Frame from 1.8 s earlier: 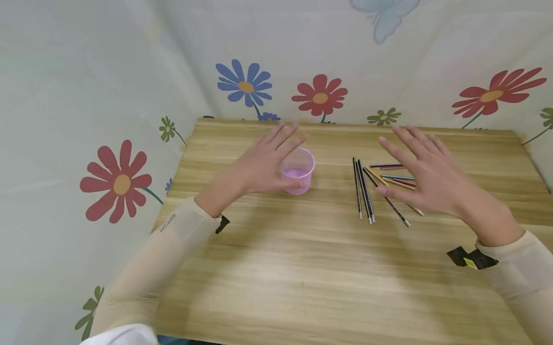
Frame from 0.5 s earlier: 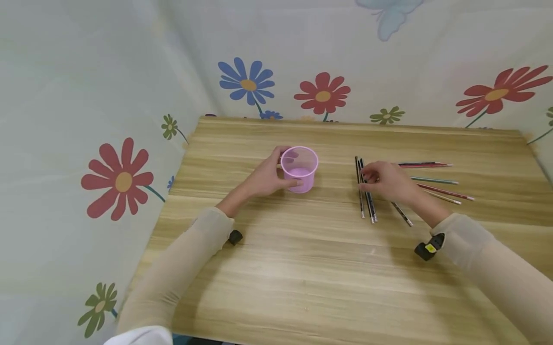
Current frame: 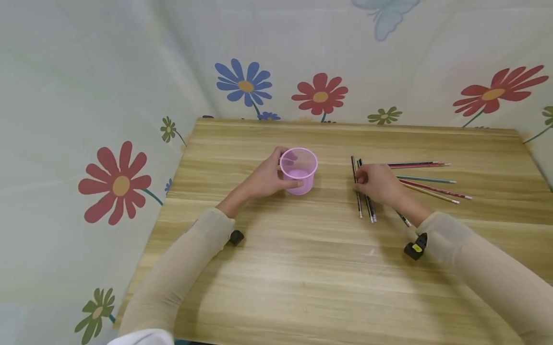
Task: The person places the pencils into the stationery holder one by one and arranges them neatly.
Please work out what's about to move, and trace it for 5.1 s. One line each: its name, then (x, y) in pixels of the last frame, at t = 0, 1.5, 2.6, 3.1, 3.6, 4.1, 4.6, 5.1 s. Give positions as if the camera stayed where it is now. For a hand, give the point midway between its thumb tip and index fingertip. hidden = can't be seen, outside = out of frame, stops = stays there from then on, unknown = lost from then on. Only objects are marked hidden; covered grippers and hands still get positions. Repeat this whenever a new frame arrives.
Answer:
black pencil with white stripes: (356, 187) (350, 187) (339, 135) (314, 130) (301, 149) (295, 152) stops
right hand: (348, 183) (342, 185) (333, 135) (308, 132) (296, 148) (292, 154) stops

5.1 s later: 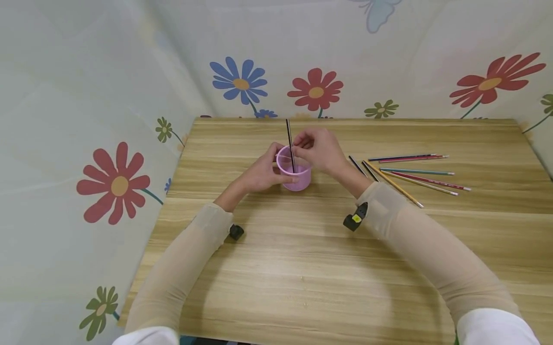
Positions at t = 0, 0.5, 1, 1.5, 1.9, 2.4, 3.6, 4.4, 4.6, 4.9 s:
black pencil with white stripes: (363, 186) (363, 186) (363, 186) (363, 186) (364, 189) (358, 191) (350, 188) stops
right hand: (288, 149) (309, 146) (350, 161) (363, 190) (358, 194) (352, 196) (350, 193) (349, 196) (349, 198) (345, 191)

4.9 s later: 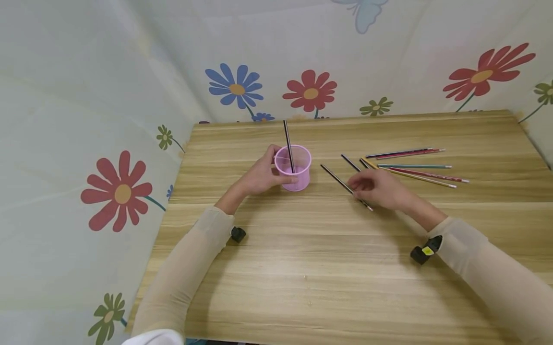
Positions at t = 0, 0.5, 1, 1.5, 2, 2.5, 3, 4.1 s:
black pencil with white stripes: (347, 187) (347, 187) (345, 181) (346, 183) (357, 172) (341, 144) (323, 119) (301, 144)
right hand: (344, 189) (333, 181) (333, 180) (336, 182) (341, 165) (332, 140) (317, 118) (296, 142)

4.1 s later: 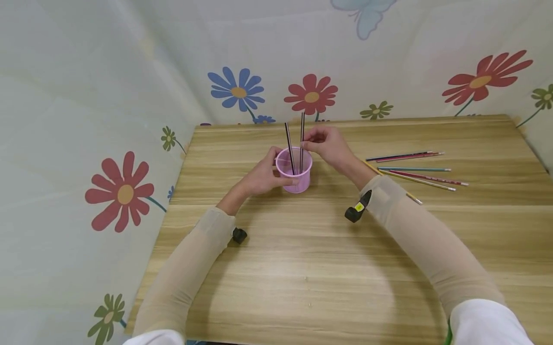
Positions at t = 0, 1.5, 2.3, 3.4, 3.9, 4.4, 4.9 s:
right hand: (297, 144) (284, 144) (292, 145) (359, 169) (353, 171) (346, 166) (339, 161)

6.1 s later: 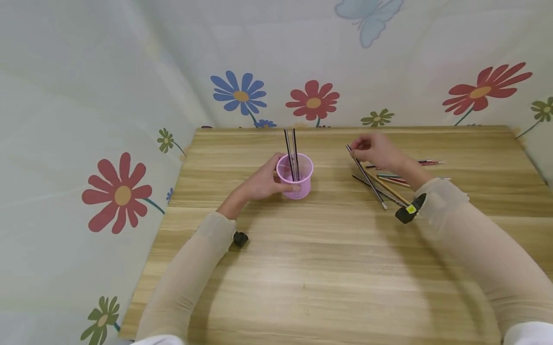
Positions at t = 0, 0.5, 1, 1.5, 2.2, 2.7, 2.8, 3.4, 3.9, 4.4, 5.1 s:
dark blue pencil: (366, 176) (356, 162) (341, 146) (312, 135) (302, 155) (301, 156) stops
right hand: (344, 152) (344, 130) (337, 114) (313, 106) (296, 134) (295, 136) (294, 136) (290, 137) (295, 142) (331, 159) (348, 177)

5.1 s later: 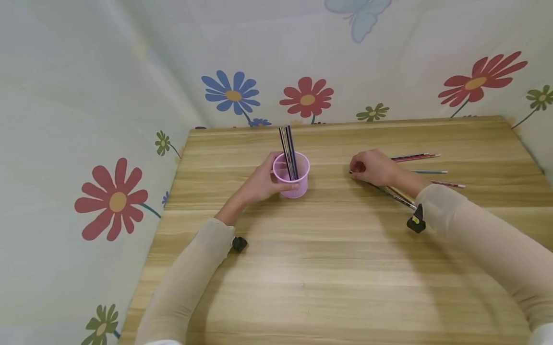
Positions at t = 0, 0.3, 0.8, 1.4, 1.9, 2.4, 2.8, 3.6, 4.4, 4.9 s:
black patterned pencil: (382, 190) (381, 190) (378, 188) (369, 180) (340, 163) (313, 134) (301, 143) (299, 154) (298, 155) (293, 155)
right hand: (345, 174) (344, 174) (343, 170) (339, 154) (318, 131) (309, 99) (299, 112) (294, 127) (290, 131) (285, 138)

